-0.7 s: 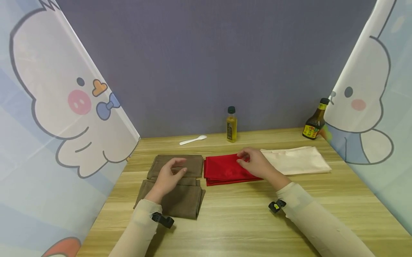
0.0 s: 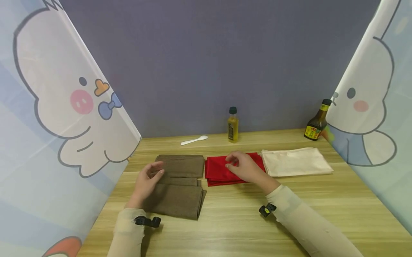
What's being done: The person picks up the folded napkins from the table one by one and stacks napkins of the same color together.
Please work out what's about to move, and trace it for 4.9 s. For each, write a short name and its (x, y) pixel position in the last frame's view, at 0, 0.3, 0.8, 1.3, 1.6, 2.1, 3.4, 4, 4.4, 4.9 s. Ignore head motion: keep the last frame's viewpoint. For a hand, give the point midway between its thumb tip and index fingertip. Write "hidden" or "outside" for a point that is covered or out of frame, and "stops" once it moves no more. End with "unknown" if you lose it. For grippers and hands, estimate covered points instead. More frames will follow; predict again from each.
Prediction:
left hand: (160, 169) (150, 172) (146, 176) (146, 178) (146, 178) (145, 178) (148, 190) (150, 187) (147, 182) (148, 180)
right hand: (226, 166) (223, 168) (217, 171) (211, 173) (207, 175) (201, 181) (197, 194) stops

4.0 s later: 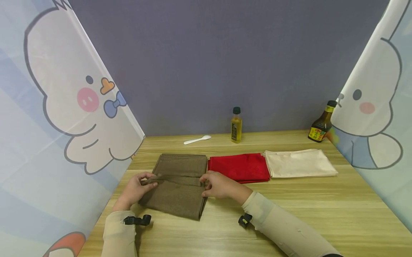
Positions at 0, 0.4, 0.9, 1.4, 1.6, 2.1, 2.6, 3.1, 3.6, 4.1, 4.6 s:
folded brown napkin: (174, 197) (174, 195) (176, 194) (177, 193) (178, 192) (179, 188) (179, 183) (179, 175) (180, 169) (179, 165) (179, 165)
left hand: (153, 185) (151, 181) (152, 178) (152, 177) (153, 176) (152, 174) (151, 169) (151, 161) (153, 153) stops
right hand: (199, 192) (200, 189) (197, 192) (197, 190) (198, 189) (199, 183) (201, 172) (201, 164) (202, 158) (200, 155) (200, 155)

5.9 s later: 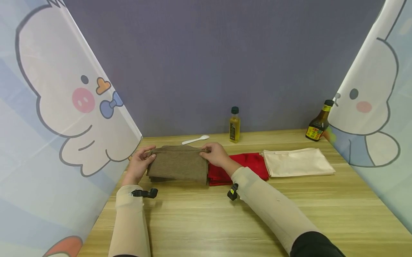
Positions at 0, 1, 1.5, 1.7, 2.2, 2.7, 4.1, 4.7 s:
right hand: (198, 153) (195, 142) (194, 148) (196, 152) (196, 157) (197, 159) (201, 158) (216, 159)

